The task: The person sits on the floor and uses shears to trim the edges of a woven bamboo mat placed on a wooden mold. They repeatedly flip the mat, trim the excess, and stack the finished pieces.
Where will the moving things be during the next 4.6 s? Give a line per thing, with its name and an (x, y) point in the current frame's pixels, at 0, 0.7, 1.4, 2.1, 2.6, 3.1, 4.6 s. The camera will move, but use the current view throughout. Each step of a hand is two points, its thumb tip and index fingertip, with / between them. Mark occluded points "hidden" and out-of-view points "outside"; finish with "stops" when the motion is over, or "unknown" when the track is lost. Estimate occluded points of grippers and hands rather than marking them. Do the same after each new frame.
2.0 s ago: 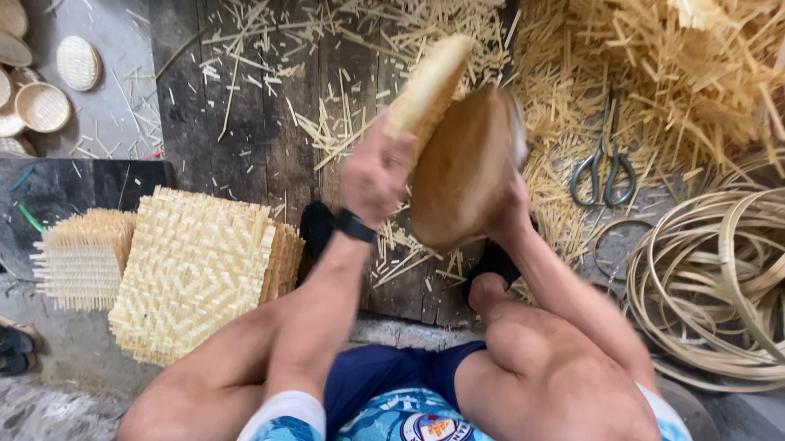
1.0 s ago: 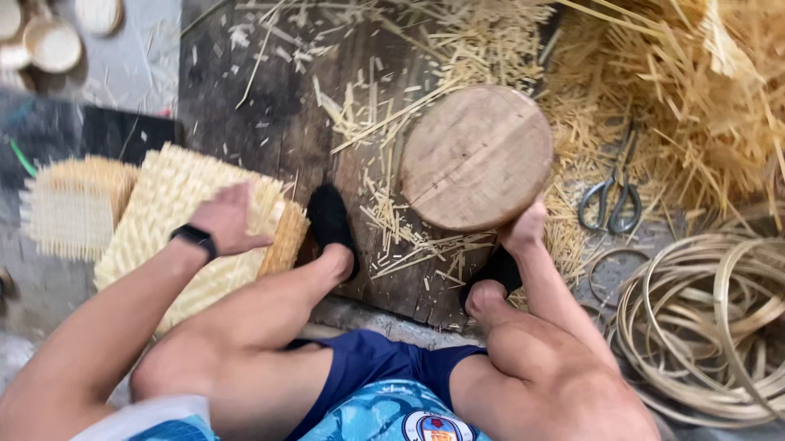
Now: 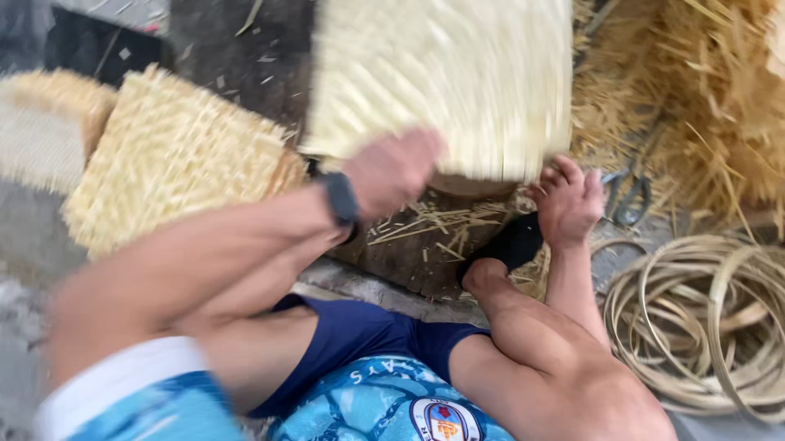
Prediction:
woven bamboo mat: (442, 80) (488, 115) (490, 124) (472, 103) (496, 137) stops
bamboo hoop: hidden hidden hidden outside outside (623, 172) (488, 119)
left hand: (419, 160)/(433, 150) (400, 109)/(395, 103) (416, 123)/(407, 126) (399, 100)/(373, 62) (451, 95)/(430, 50) (478, 75)/(507, 84) (410, 96)/(406, 85)
right hand: (587, 174)/(556, 166) (510, 172)/(543, 135) (465, 177)/(479, 133) (706, 328)/(720, 329) (755, 387)/(760, 393) outside (572, 132)/(575, 128)

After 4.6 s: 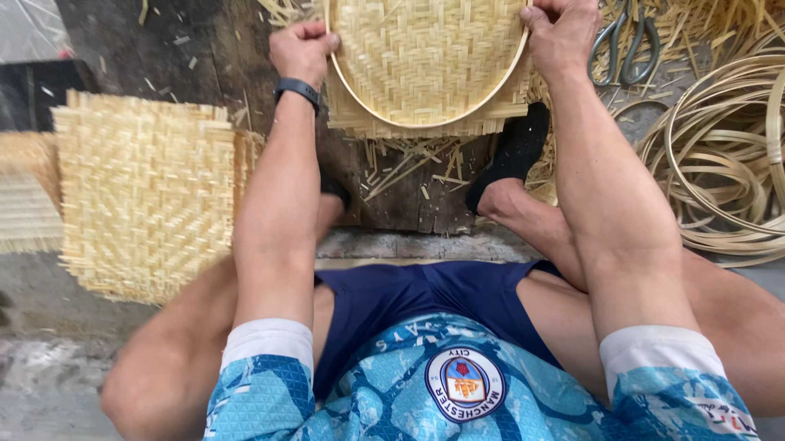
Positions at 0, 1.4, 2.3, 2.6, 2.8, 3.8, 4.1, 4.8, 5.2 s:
woven bamboo mat: (427, 55) outside (428, 19) (444, 29) (439, 36) (438, 45) (425, 32) (417, 41) (427, 50)
bamboo hoop: (427, 31) (449, 26) (431, 37) (443, 41) (437, 46) (434, 55) (425, 42) (417, 43) (426, 50)
left hand: (333, 38)/(325, 27) outside outside outside outside outside outside (298, 1)/(292, 11) (313, 36)/(313, 39)
right hand: (525, 9)/(527, 3) (413, 116)/(422, 44) outside outside outside outside outside outside (547, 86)/(557, 75)

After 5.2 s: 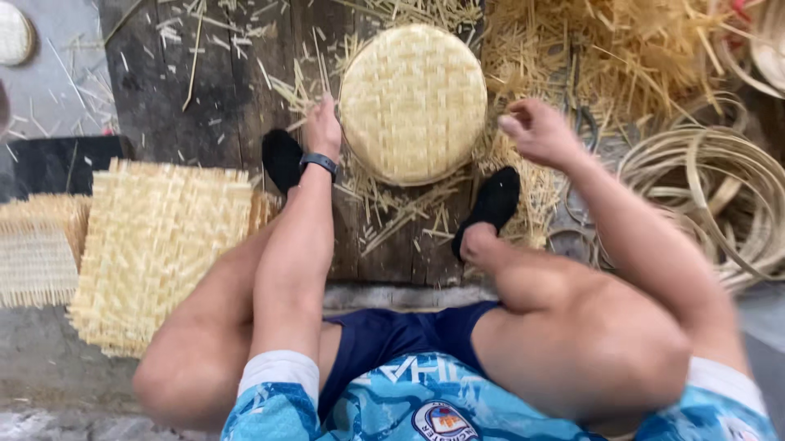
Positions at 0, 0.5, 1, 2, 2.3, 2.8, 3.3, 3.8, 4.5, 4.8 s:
round wooden mold: hidden (411, 88) (424, 120) (416, 121) (414, 124) (412, 124) (413, 130) (409, 126) (410, 131) (412, 135)
woven bamboo mat: (412, 104) (412, 123) (424, 120) (416, 121) (414, 124) (412, 124) (413, 130) (409, 126) (410, 131) (412, 135)
bamboo hoop: (412, 108) (411, 100) (424, 120) (416, 121) (414, 124) (412, 124) (413, 130) (409, 126) (410, 131) (412, 135)
metal shears: (577, 110) (577, 110) (577, 110) (504, 127) (500, 118) (508, 117) (502, 114) (492, 105) (488, 105) (465, 95)
left hand: (322, 96)/(322, 100) (300, 88)/(321, 84) (417, 101)/(370, 95) (454, 149)/(445, 98) (447, 157)/(451, 106) (429, 172)/(457, 129) (447, 156)/(424, 116) (440, 163)/(427, 119) (418, 183)/(431, 137) (413, 188)/(433, 142)
right hand: (504, 121)/(513, 116) (529, 66)/(496, 73) (541, 136)/(563, 124) (509, 144)/(525, 142) (508, 130)/(523, 127) (509, 129)/(526, 121) (506, 128)/(526, 126) (500, 115)/(515, 107) (494, 117)/(513, 117) (483, 119)/(504, 106)

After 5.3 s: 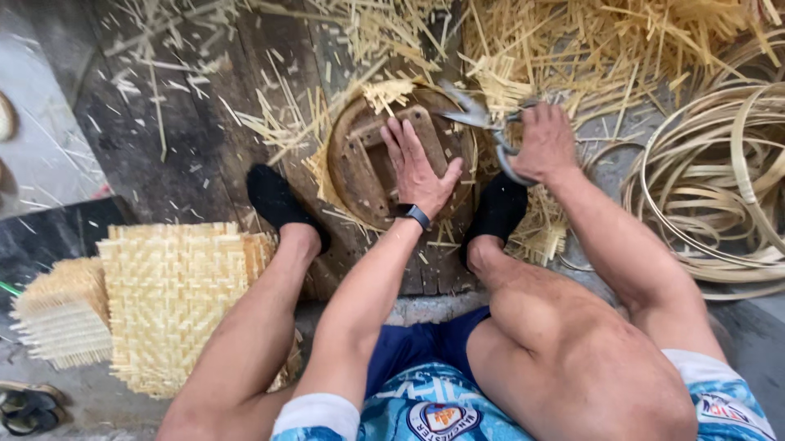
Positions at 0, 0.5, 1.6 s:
metal shears: (493, 123) (473, 110) (473, 99)
left hand: (461, 164)/(404, 122) (455, 168)/(404, 122) (418, 200)/(434, 141)
right hand: (503, 146)/(529, 120) (489, 125)/(515, 99) (491, 105)/(512, 100)

